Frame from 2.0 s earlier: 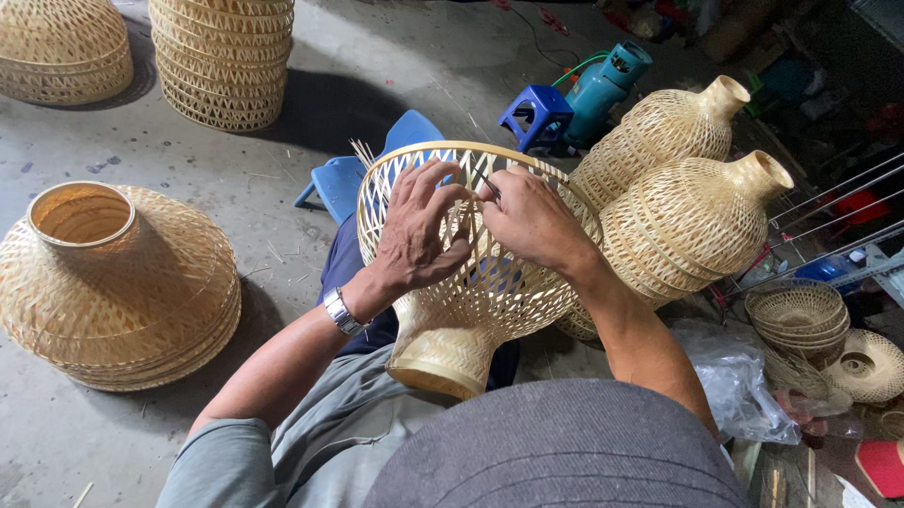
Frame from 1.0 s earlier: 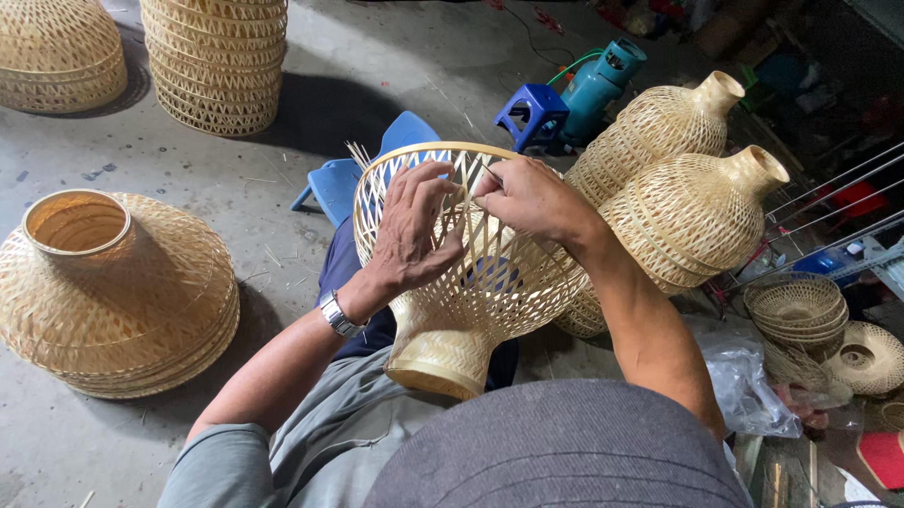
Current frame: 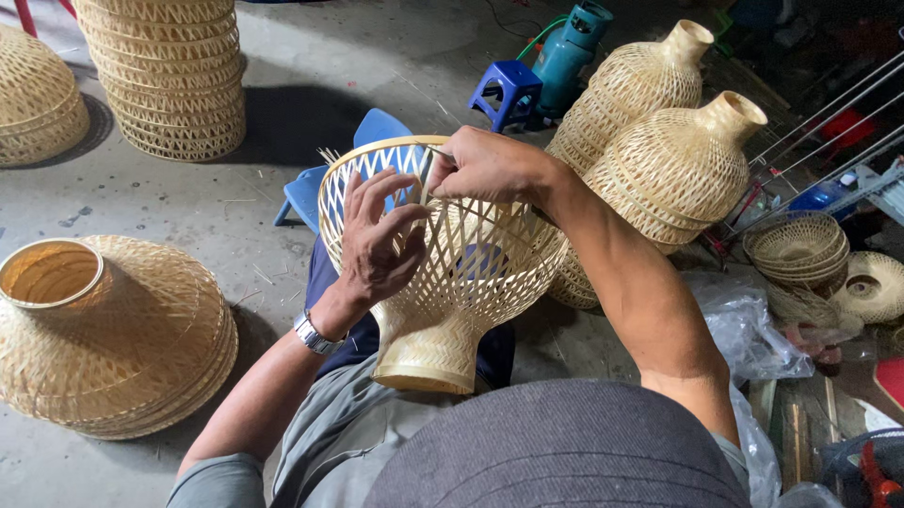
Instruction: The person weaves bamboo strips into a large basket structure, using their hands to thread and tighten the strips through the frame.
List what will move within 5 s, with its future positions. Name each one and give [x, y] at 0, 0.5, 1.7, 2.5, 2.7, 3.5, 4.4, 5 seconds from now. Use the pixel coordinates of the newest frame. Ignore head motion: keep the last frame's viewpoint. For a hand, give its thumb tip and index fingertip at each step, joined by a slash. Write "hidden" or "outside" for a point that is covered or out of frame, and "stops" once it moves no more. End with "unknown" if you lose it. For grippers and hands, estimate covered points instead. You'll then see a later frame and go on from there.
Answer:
knife with wooden handle: [445, 155] [448, 159] [440, 165] [444, 173] [449, 171] [455, 168] [463, 197] [462, 204]
left hand: [418, 236]/[426, 214] [418, 223]/[408, 183] [421, 220]/[411, 181] [422, 225]/[416, 191] [427, 228]/[422, 193] [429, 234]/[427, 192] [425, 232]/[417, 197] [420, 227]/[413, 202]
right hand: [444, 196]/[438, 198] [444, 197]/[440, 197] [454, 196]/[456, 208] [446, 189]/[449, 196] [446, 189]/[448, 193] [452, 184]/[453, 188] [452, 212]/[439, 204] [452, 210]/[439, 199]

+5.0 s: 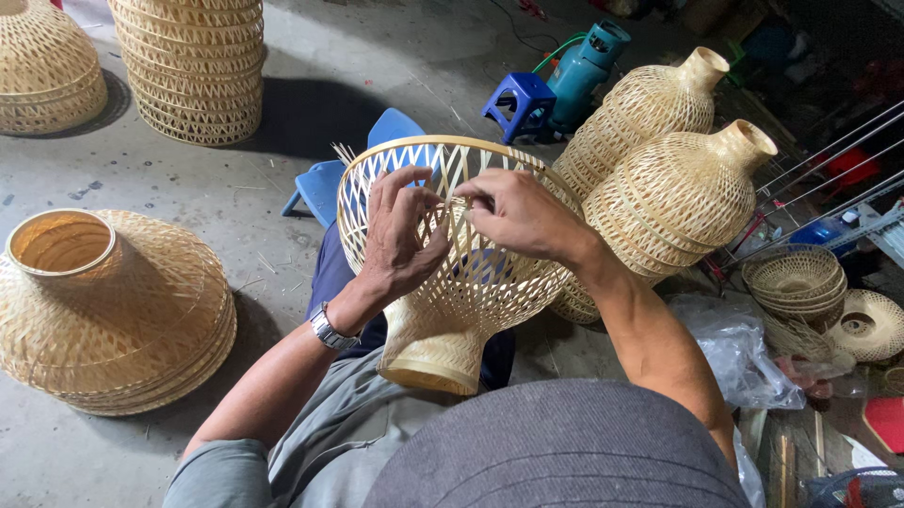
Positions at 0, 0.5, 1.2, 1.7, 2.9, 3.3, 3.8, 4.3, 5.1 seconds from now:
knife with wooden handle: [482, 205] [479, 207] [529, 212] [525, 207] [496, 199] [509, 204] [514, 208] [516, 210] [525, 208]
right hand: [472, 210]/[459, 199] [476, 216]/[459, 203] [473, 218]/[449, 199] [470, 218]/[463, 203] [485, 207]/[476, 201] [491, 215]/[489, 207] [496, 214]/[494, 208] [492, 214]/[491, 207] [498, 213]/[498, 208]

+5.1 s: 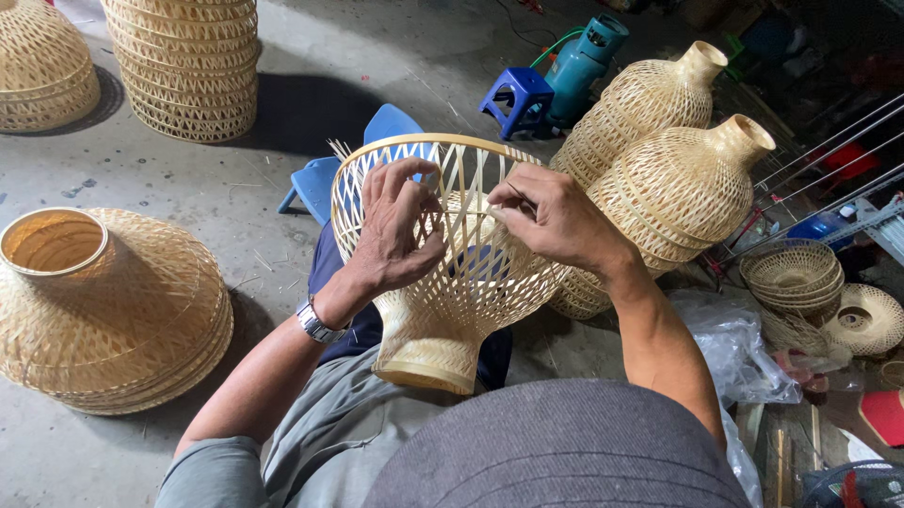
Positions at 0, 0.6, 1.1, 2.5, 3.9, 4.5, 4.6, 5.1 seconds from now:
knife with wooden handle: [524, 207] [521, 211] [491, 208] hidden [520, 227] [553, 246] [554, 246] [563, 245]
left hand: [435, 230]/[430, 204] [434, 232]/[430, 203] [435, 233]/[431, 203] [439, 233]/[433, 203] [432, 228]/[432, 201] [436, 216]/[434, 191] [433, 189]/[423, 148] [474, 189]/[479, 133]
right hand: [496, 212]/[497, 207] [495, 214]/[490, 205] [473, 221]/[472, 210] [488, 205]/[503, 210] [492, 229]/[497, 215] [483, 242]/[482, 202] [481, 243]/[479, 200] [487, 236]/[483, 192]

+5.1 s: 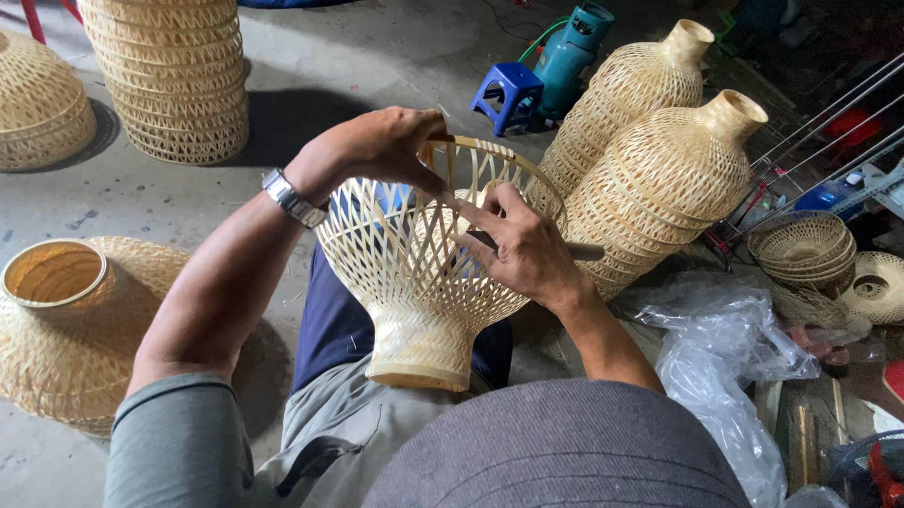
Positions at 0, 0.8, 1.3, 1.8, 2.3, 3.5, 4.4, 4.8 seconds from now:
open-weave bamboo basket with narrow neck: [435, 260] [433, 241] [445, 181] [463, 205] [462, 220] [445, 248] [436, 245] [435, 245]
knife with wooden handle: [530, 246] [543, 295] [542, 334] [572, 269] [573, 276] [569, 275] stops
left hand: [441, 197]/[444, 141] [420, 167]/[393, 149] [390, 144]/[367, 148] [385, 229]/[388, 206] [378, 251]/[398, 239] [361, 275]/[383, 250] [342, 280]/[366, 248] [342, 280]/[367, 248]
right hand: [454, 243]/[445, 199] [517, 274]/[531, 255] [547, 286]/[573, 263] [537, 262]/[543, 258] [541, 267]/[548, 259] [538, 275]/[554, 271] [525, 269]/[543, 264] [526, 269]/[543, 270]

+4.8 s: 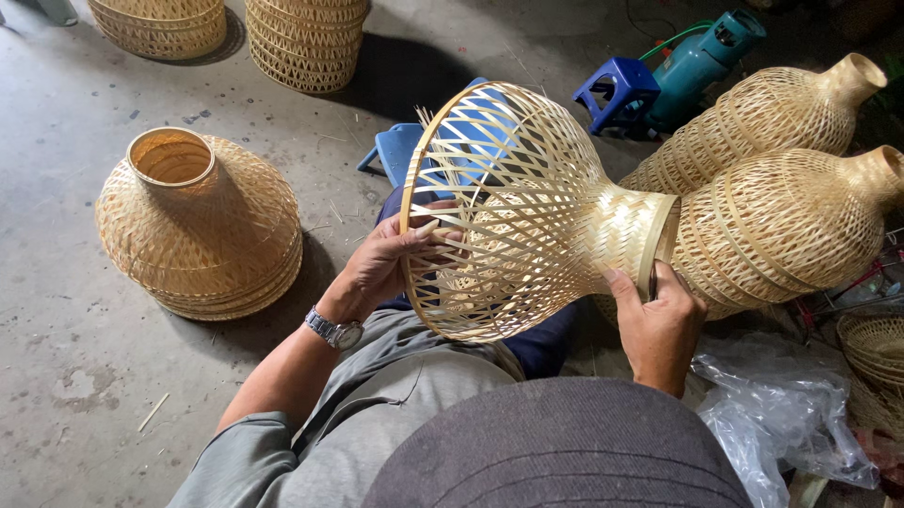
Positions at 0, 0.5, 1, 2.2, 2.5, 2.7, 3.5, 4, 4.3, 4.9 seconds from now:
open-weave bamboo basket with narrow neck: [521, 217] [521, 218] [514, 216] [527, 185] [531, 188] [530, 196] [518, 219] [508, 230] stops
knife with wooden handle: [651, 286] [652, 288] [646, 295] [632, 303] [643, 301] [641, 301] [640, 302] [623, 309] stops
left hand: [424, 227]/[452, 203] [426, 229]/[452, 205] [420, 218]/[450, 209] [413, 206]/[421, 195] [424, 220]/[428, 209] [410, 203]/[429, 201] [415, 202]/[435, 189] [429, 213]/[439, 196] [429, 213]/[437, 197] [421, 235]/[433, 205]
right hand: [610, 268]/[627, 274] [609, 269]/[631, 273] [607, 275]/[622, 282] [591, 285]/[616, 295] [609, 273]/[614, 294] [610, 272]/[615, 291] [606, 273]/[607, 283] [596, 275]/[601, 302] [594, 275]/[596, 289] [593, 278]/[596, 290]

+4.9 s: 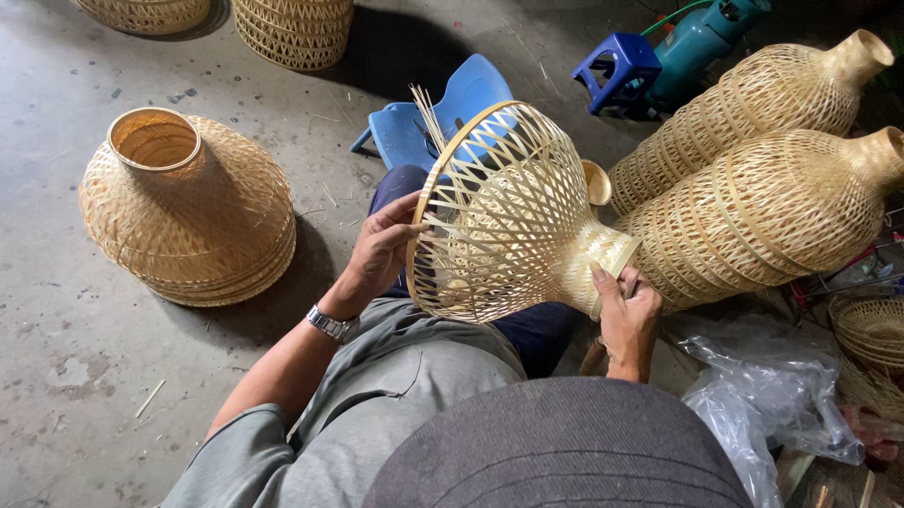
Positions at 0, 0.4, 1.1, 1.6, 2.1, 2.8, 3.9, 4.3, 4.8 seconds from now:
open-weave bamboo basket with narrow neck: [513, 219] [511, 218] [511, 218] [510, 218] [508, 217] [511, 218] [511, 222] [520, 244] [539, 251]
left hand: [420, 222]/[433, 191] [414, 224]/[429, 192] [407, 225]/[415, 203] [405, 222]/[408, 205] [405, 220]/[410, 203] [406, 211]/[420, 197] [418, 208]/[429, 196] [436, 219]/[443, 214] [455, 231]/[463, 223]
right hand: [596, 266]/[599, 278] [595, 266]/[599, 290] [594, 267]/[598, 293] [589, 275]/[593, 298] [590, 274]/[594, 298] [595, 278]/[597, 296] [594, 287]/[603, 304] [619, 301]/[622, 302] [641, 301]/[645, 312]

